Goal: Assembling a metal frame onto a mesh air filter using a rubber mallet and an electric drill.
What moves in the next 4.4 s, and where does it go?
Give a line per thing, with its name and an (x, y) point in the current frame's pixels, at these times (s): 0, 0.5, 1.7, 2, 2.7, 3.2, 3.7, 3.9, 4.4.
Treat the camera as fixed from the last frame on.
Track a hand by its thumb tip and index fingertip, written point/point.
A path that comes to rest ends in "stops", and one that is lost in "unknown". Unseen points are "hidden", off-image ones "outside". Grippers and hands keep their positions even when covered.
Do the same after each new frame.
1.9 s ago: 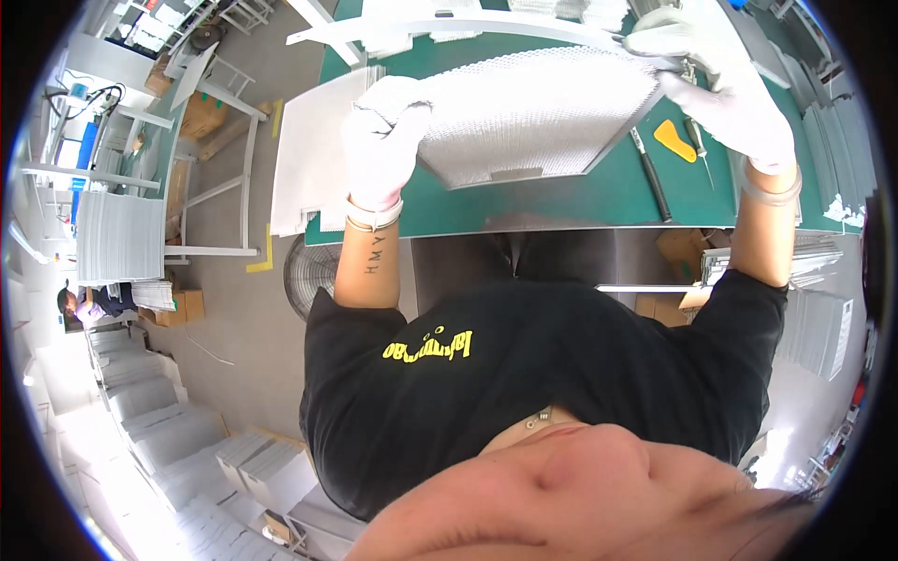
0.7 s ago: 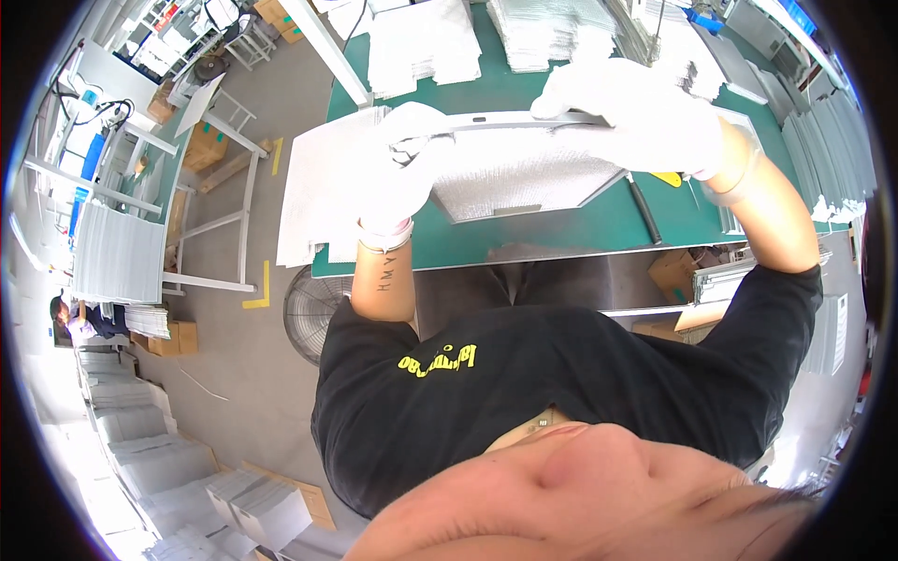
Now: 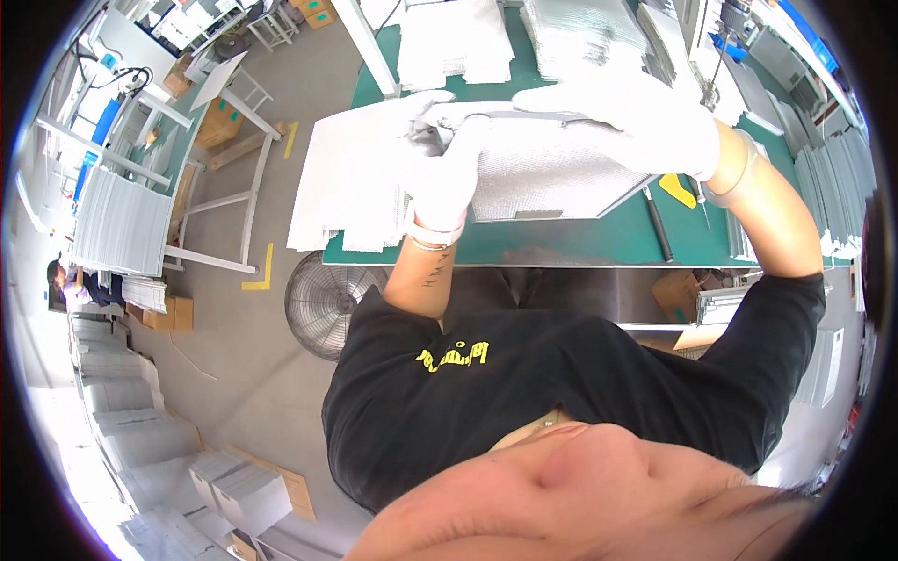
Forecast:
metal-framed mesh filter: (547, 164) (542, 153) (541, 157) (536, 159) (539, 158) (541, 156) (530, 110) (513, 136) (535, 132)
black-handled rubber mallet: (654, 213) (654, 213) (654, 213) (654, 213) (654, 213) (654, 213) (644, 191) (655, 197) (777, 154)
left hand: (476, 122)/(441, 88) (463, 113)/(439, 86) (444, 104)/(447, 84) (444, 104)/(446, 83) (443, 108)/(451, 99) (468, 111)/(465, 102) (508, 74)/(514, 32) (627, 166)/(658, 154) (643, 161)/(635, 136)
right hand: (583, 131)/(541, 95) (589, 110)/(543, 84) (537, 110)/(497, 75) (533, 115)/(494, 77) (593, 124)/(560, 89) (606, 117)/(572, 84) (657, 217)/(661, 197) (659, 216)/(664, 196) (756, 218)/(765, 174)

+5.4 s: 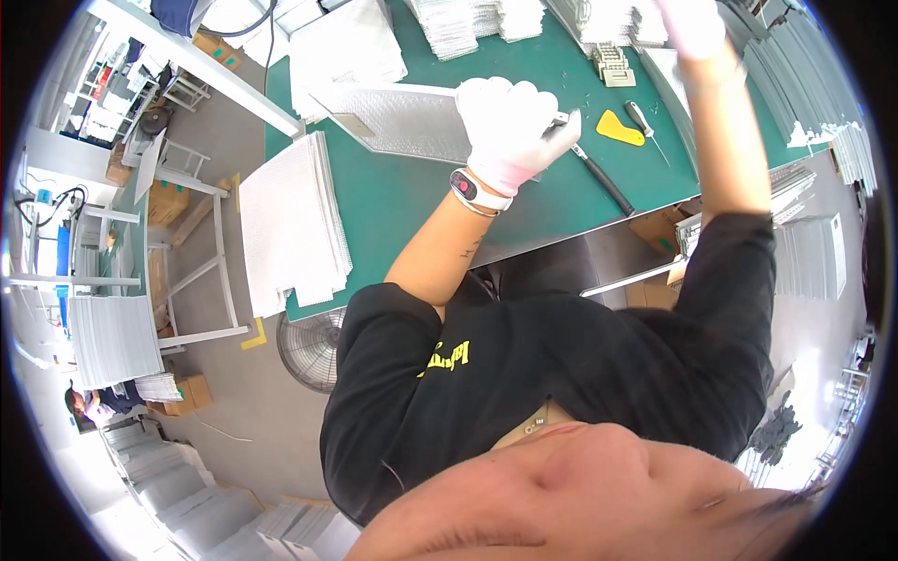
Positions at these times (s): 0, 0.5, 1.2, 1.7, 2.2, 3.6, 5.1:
metal-framed mesh filter: (432, 123) (403, 128) (404, 130) (401, 128) (396, 125) (429, 242) (532, 284)
electric drill on a support arm: hidden hidden outside outside outside (539, 46) (499, 174)
left hand: (571, 112)/(544, 126) (539, 92)/(514, 103) (537, 97)/(525, 93) (537, 102)/(528, 89) (541, 102)/(531, 89) (444, 346)/(446, 338) (513, 275)/(498, 254)

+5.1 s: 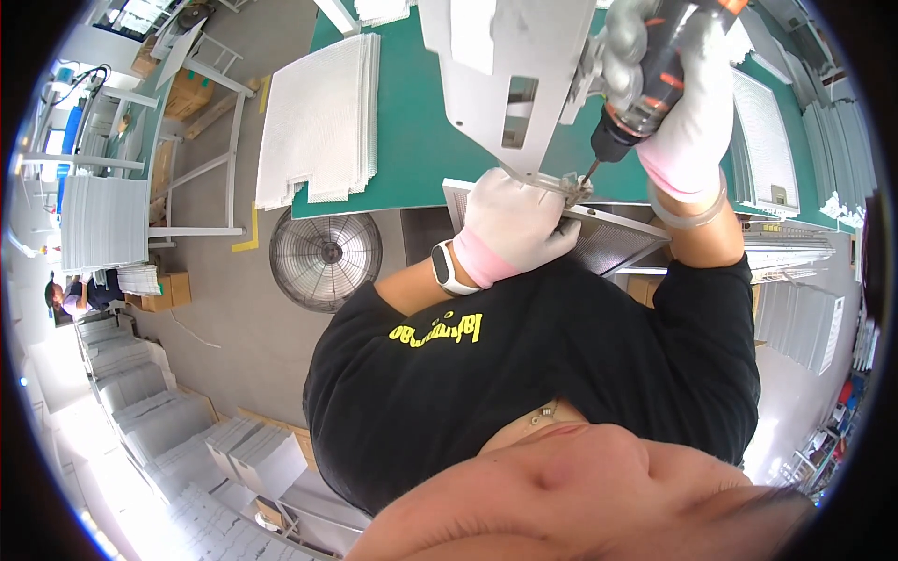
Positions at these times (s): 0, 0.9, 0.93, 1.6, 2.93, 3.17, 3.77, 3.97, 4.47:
metal-framed mesh filter: (578, 236) (584, 242) (584, 242) (575, 240) (551, 213) (524, 129) (539, 116) (542, 135) (560, 105)
electric drill on a support arm: (657, 77) (660, 78) (657, 77) (671, 101) (706, 25) hidden hidden hidden hidden
left hand: (562, 219)/(557, 192) (578, 233)/(577, 197) (579, 233)/(582, 196) (575, 234)/(590, 198) (553, 169)/(542, 150) (524, 42)/(508, 25) outside (590, 17)/(565, 4) (497, 65)/(500, 25)
right hand: (755, 49)/outside (735, 34)/outside (739, 41)/outside (741, 52)/outside unknown

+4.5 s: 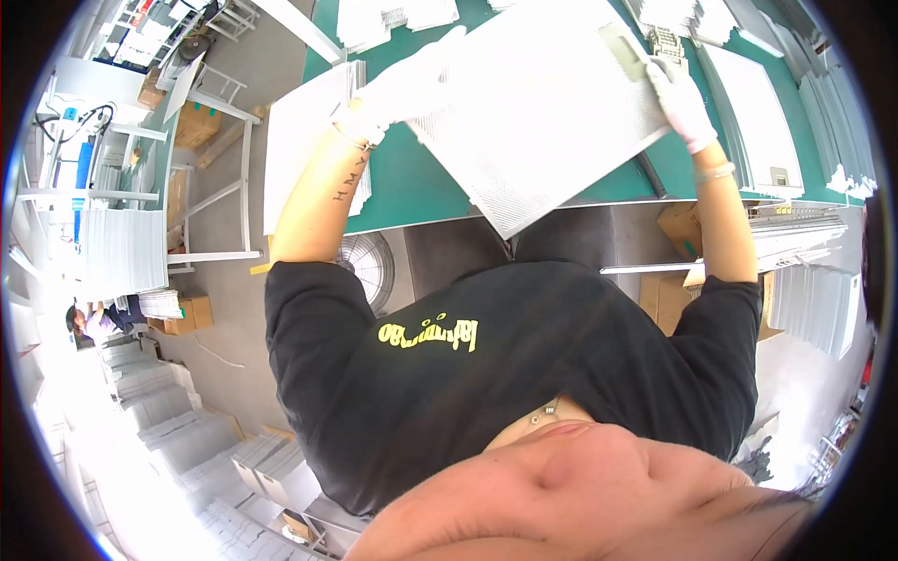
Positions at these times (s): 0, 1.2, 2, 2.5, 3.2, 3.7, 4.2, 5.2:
metal-framed mesh filter: (540, 112) (490, 141) (511, 164) (769, 105) (754, 105) (758, 110) (751, 106) (751, 106)
black-handled rubber mallet: (650, 171) (411, 121) (627, 93) stops
notched mesh sheet: (299, 140) (299, 140) (299, 140) (299, 140) (308, 143) (303, 140) (473, 131) (477, 129)
left hand: (469, 82)/(470, 40) (494, 233)/(483, 192) (480, 264)/(485, 237) (347, 192)/(310, 182) (337, 192)/(305, 181) (301, 199)/(293, 178) (435, 46)/(420, 40) (363, 13)/(352, 15)
right hand: (649, 70)/(645, 62) (465, 145)/(440, 121) (615, 154)/(624, 131) (801, 188)/(801, 183) (758, 160)/(769, 160) (766, 168)/(769, 179) (534, 143)/(524, 115) (533, 145)/(525, 118)

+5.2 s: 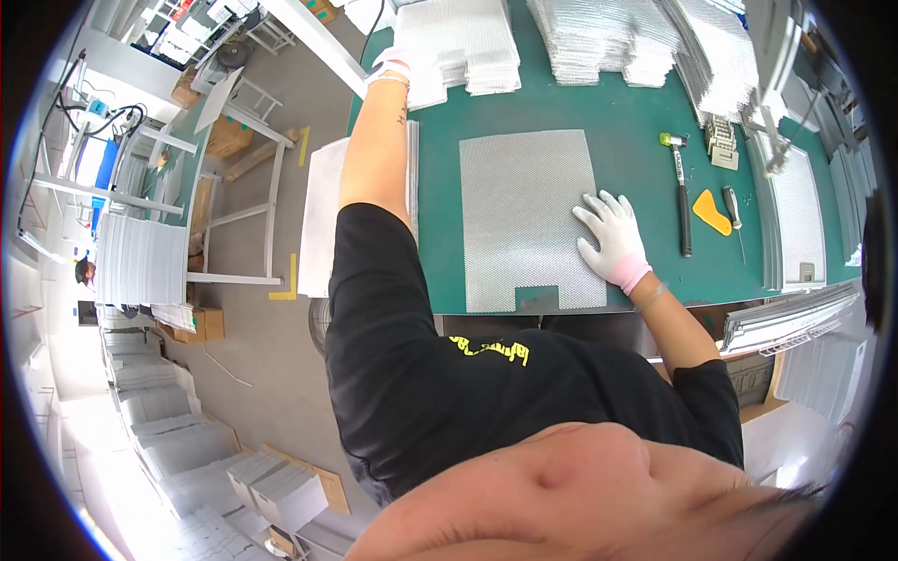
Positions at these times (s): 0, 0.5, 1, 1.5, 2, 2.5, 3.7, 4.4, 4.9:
notched mesh sheet: (456, 42) (460, 34) (516, 32) (514, 52) (527, 217) (525, 227) (533, 215) stops
notched mesh sheet: (603, 31) (603, 31) (603, 31) (603, 31) (603, 31) (603, 31) (603, 31) (526, 187) (533, 199)
left hand: (423, 57)/(411, 56) (412, 58)/(389, 52) (472, 27)/(484, 27) (412, 76)/(424, 58) (491, 265)/(464, 223) (494, 267)/(472, 229) (492, 269)/(486, 230) (498, 211)/(515, 179) (501, 242)/(452, 197)
right hand: (585, 239)/(581, 209) (586, 240)/(583, 209) (597, 238)/(597, 210) (584, 234)/(582, 205) (603, 274)/(637, 216) (591, 272)/(614, 227) (636, 172)/(639, 148) (573, 213)/(546, 190) (608, 247)/(619, 198)

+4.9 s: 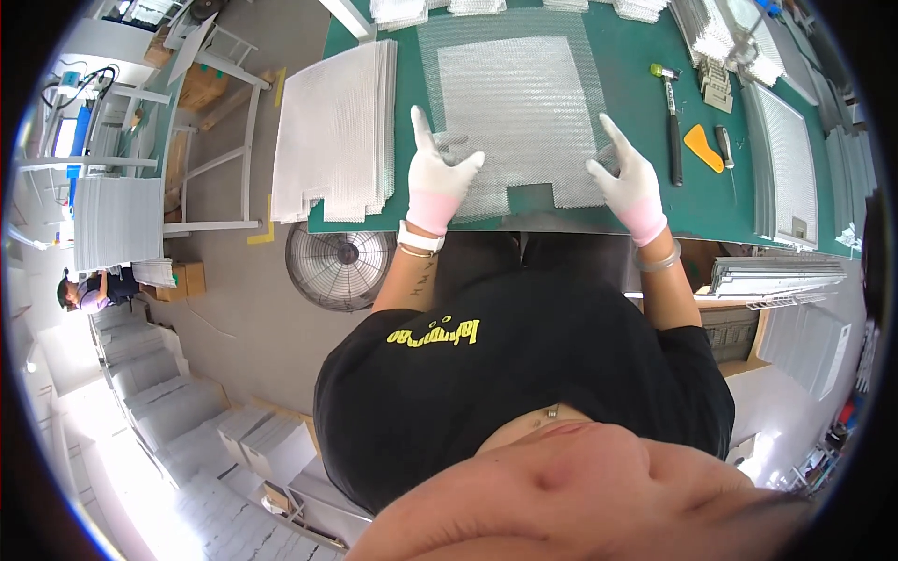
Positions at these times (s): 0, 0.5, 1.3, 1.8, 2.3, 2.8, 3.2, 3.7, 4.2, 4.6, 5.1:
notched mesh sheet: outside outside outside outside outside outside (493, 6) (511, 9) outside outside (528, 4)
left hand: (479, 160)/(427, 116) (486, 160)/(451, 117) (484, 161)/(451, 120) (487, 164)/(472, 126) (475, 172)/(443, 127) (465, 171)/(442, 133) (384, 115)/(411, 93) outside outside outside outside
right hand: (594, 166)/(605, 117) (583, 166)/(592, 129) (577, 164)/(585, 135) outside outside outside (600, 16)/outside (613, 26)/(606, 2) (625, 50)/(619, 26) (613, 62)/(609, 41) (609, 72)/(603, 51)

